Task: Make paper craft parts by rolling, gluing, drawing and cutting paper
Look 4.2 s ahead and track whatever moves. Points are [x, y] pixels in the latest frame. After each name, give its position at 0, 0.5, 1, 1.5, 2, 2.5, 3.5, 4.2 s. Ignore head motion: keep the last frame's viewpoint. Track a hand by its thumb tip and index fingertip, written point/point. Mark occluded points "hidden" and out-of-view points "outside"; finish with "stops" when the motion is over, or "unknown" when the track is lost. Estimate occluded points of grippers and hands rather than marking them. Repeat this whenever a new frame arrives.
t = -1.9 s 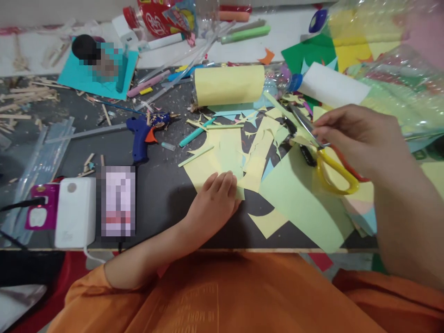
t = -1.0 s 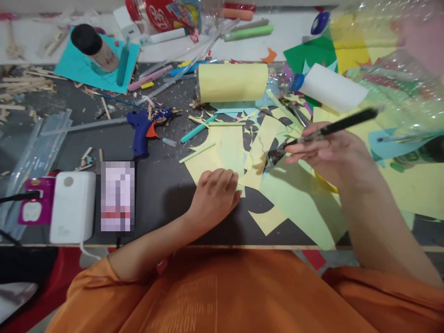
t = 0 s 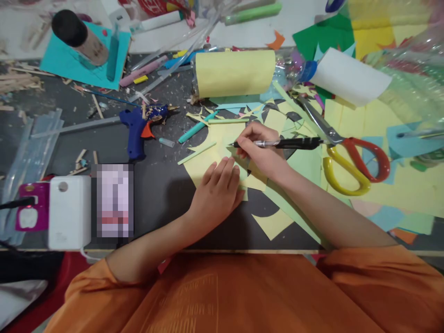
black marker pen: [277, 143] [271, 148] [276, 145] [275, 145] [278, 142] [275, 143] [273, 145] [290, 133]
right hand: [232, 138]/[243, 148] [232, 146]/[245, 157] [235, 142]/[247, 155] [235, 143]/[248, 155] [239, 139]/[250, 153] [234, 143]/[247, 154] [234, 143]/[248, 154] [243, 135]/[255, 149]

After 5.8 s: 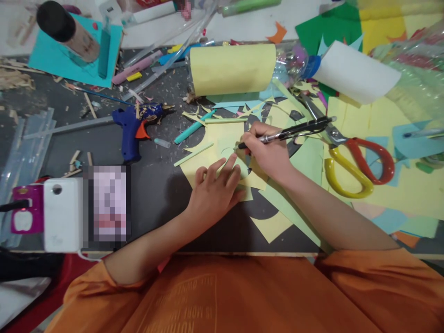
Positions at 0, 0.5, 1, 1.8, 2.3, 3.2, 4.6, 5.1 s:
black marker pen: [285, 133] [284, 133] [297, 138] [267, 170] [267, 164] [266, 154] stops
light green paper piece with rounded end: [228, 149] [228, 149] [229, 152] [245, 146] [234, 154] [218, 146] [222, 151] [224, 153]
left hand: [238, 187]/[238, 168] [238, 187]/[238, 169] [231, 175]/[234, 169] [236, 169]/[245, 171] [244, 162]/[249, 158] [229, 150]/[234, 154] [234, 156]/[237, 168] [236, 159]/[241, 167]
right hand: [243, 136]/[257, 150] [245, 139]/[261, 149] [253, 119]/[249, 137] [251, 139]/[257, 155] [236, 145]/[252, 160] [351, 162]/[354, 161] unknown

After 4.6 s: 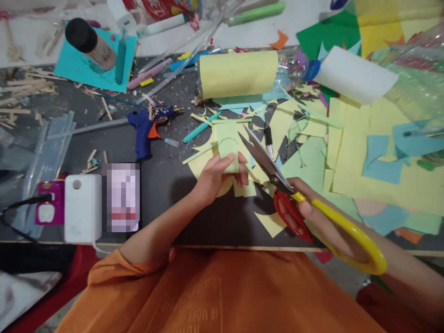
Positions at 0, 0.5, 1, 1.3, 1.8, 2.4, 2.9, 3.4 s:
red and yellow scissors: hidden hidden [277, 190] [277, 190] [277, 189] [280, 188] [284, 188] [287, 190]
left hand: [240, 153]/[242, 164] [242, 155]/[246, 163] [246, 156]/[247, 167] [250, 157]/[250, 168] [248, 157]/[247, 169] [246, 158]/[244, 166] [242, 158]/[245, 163] [241, 158]/[244, 163]

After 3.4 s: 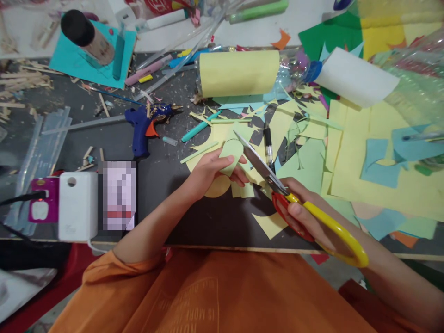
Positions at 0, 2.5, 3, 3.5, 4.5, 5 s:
red and yellow scissors: [284, 192] hidden hidden [278, 201] [320, 190] [338, 155]
light green paper piece with rounded end: [232, 154] [220, 158] [220, 157] [220, 152] [218, 146] [216, 141]
left hand: [239, 159]/[242, 164] [239, 159]/[240, 175] [237, 161]/[238, 170] [237, 159]/[236, 179] [232, 151]/[231, 173] [224, 149]/[232, 144]

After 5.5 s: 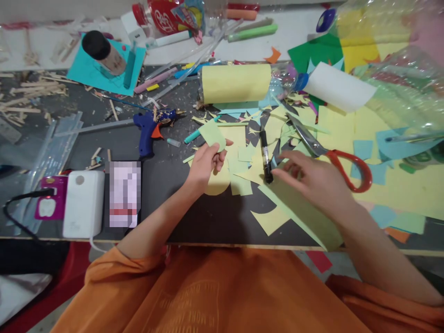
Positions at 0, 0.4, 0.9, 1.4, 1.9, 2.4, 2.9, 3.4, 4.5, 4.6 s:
black marker pen: [266, 155] [275, 136] [273, 131] stops
light green paper piece with rounded end: [213, 136] [222, 141] [241, 166] [240, 171] [249, 164] [245, 161] [212, 127] [214, 130] [222, 132] [223, 135]
light green paper strip: [240, 170] [240, 170] [240, 170] [240, 170] [240, 170] [240, 170] [240, 170] [240, 171] [243, 165] [246, 161]
left hand: [217, 143]/[229, 145] [231, 148]/[238, 151] [251, 177]/[245, 186] [253, 186]/[245, 196] [249, 166]/[239, 157] [242, 165]/[248, 162] [219, 142]/[218, 133] [218, 141]/[218, 132] [219, 145]/[223, 135] [218, 146]/[223, 134]
right hand: [274, 168]/[277, 161] [273, 151]/[269, 145] [252, 163]/[238, 154] [246, 164]/[241, 164] [249, 152]/[256, 157] [248, 155]/[257, 148] [250, 160]/[239, 154] [232, 178]/[235, 163] [249, 158]/[249, 163] [252, 157]/[249, 161]

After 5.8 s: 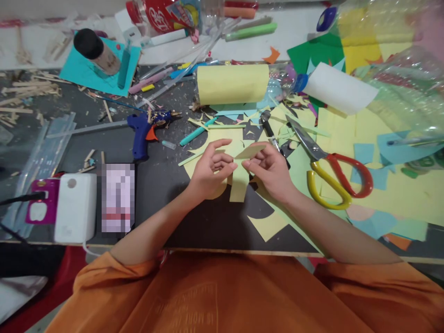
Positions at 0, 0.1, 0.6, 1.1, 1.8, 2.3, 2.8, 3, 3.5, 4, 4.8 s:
light green paper piece with rounded end: [239, 179] [239, 179] [239, 171] [238, 171] [237, 169] [237, 168] [238, 171] [240, 175] [239, 177] [237, 180] [239, 157]
light green paper strip: [251, 152] [246, 152] [240, 164] [238, 167] [237, 167] [237, 168] [238, 169] [240, 173] [239, 177] [237, 179] [239, 158]
left hand: [238, 166]/[231, 142] [236, 165]/[232, 145] [235, 164]/[230, 148] [237, 159]/[230, 158] [236, 159]/[227, 160] [238, 158]/[228, 159] [238, 160]/[231, 159] [234, 162]/[234, 159] [235, 164]/[232, 168] [240, 169]/[232, 168] [232, 154]/[219, 158]
right hand: [241, 163]/[247, 154] [240, 162]/[246, 156] [238, 162]/[246, 164] [236, 161]/[245, 165] [234, 163]/[246, 166] [235, 165]/[247, 167] [237, 164]/[248, 167] [240, 163]/[247, 167] [237, 165]/[247, 169] [236, 170]/[244, 173] [241, 161]/[247, 165]

